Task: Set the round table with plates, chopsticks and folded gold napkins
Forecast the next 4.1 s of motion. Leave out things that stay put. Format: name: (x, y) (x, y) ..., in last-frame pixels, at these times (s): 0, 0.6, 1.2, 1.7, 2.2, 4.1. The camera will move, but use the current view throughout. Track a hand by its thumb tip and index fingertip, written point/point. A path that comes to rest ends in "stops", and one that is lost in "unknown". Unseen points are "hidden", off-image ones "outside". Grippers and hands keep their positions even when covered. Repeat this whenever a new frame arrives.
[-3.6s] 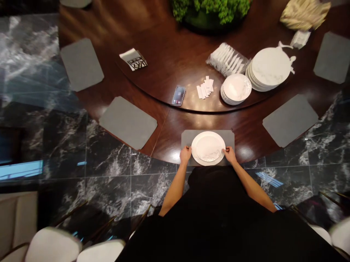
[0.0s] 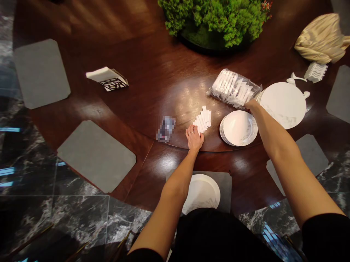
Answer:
white wet wipe packet with printed label: hidden (258, 94) (195, 171) (173, 195) (176, 197) (177, 194)
left hand: (200, 134)/(197, 126) (198, 136)/(194, 129) (197, 171)/(198, 167) (172, 197)/(171, 192) (172, 206)/(170, 198) (169, 193)/(169, 194)

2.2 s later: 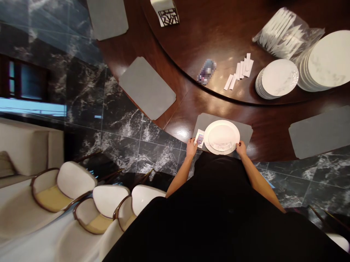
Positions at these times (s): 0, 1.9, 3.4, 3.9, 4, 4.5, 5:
dark wooden turntable: (257, 16) (257, 16) (257, 16) (257, 16) (257, 16) (257, 16) outside
left hand: (196, 143)/(195, 138) (194, 135)/(194, 136) (203, 142)/(197, 135) (202, 141)/(195, 135) (202, 142)/(195, 136) (201, 143)/(195, 136) (209, 118)/(209, 114)
right hand: (235, 143)/(235, 142) (247, 139)/(249, 142) (237, 142)/(237, 143) (237, 143)/(237, 143) (236, 143)/(236, 143) (268, 118)/(266, 120) (274, 106)/(274, 107)

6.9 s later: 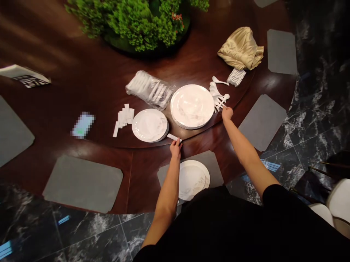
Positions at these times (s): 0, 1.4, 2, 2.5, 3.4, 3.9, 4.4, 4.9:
slim white toothpick packet: (174, 138) hidden (209, 185) (215, 174) stops
white ceramic spoon: hidden (216, 140) (217, 163) (217, 159) (211, 160) (209, 160) (214, 167) (214, 167)
white chopstick rest: hidden (214, 137) (211, 162) (210, 162) stops

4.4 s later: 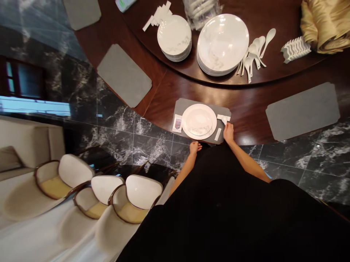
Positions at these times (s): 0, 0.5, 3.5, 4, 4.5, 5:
gold satin napkin: hidden hidden hidden hidden (344, 162) outside
left hand: (200, 140)/(199, 142) (218, 138)/(216, 135) (226, 148)/(223, 151) (240, 130)/(236, 130) (313, 161)/(297, 161) (291, 126)/(278, 127)

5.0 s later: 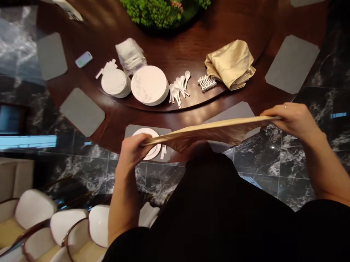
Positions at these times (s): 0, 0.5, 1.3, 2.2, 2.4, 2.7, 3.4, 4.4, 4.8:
gold satin napkin: (211, 132) (210, 137) (211, 137) (209, 138) (207, 137) (198, 135) (240, 119) (238, 136) (262, 112)
left hand: (157, 145)/(148, 147) (180, 167)/(179, 169) (186, 137)/(187, 135) (181, 135)/(181, 138) (178, 135)/(178, 136) (157, 142)/(155, 143) (241, 119)/(243, 119) (237, 107)/(233, 104) (218, 102)/(217, 99)
right hand: (267, 121)/(260, 122) (249, 146)/(252, 150) (232, 120)/(231, 120) (228, 120)/(230, 122) (228, 120)/(230, 123) (234, 138)/(232, 138) (229, 146)/(231, 144) (275, 137)/(272, 143) (280, 147)/(279, 142)

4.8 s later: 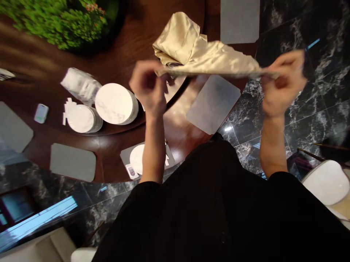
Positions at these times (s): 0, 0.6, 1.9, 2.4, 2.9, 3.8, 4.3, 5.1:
gold satin napkin: (213, 62) (211, 102) (209, 106) (208, 99) (208, 106) (207, 111) (207, 115) (206, 116)
left hand: (162, 73)/(164, 72) (196, 129)/(196, 130) (201, 132)/(196, 134) (197, 116)/(193, 119) (197, 122)/(194, 124) (199, 129)/(194, 131) (200, 134)/(197, 134) (196, 127)/(193, 129)
right hand: (252, 89)/(250, 87) (218, 129)/(222, 132) (218, 130)/(223, 130) (223, 114)/(228, 116) unknown

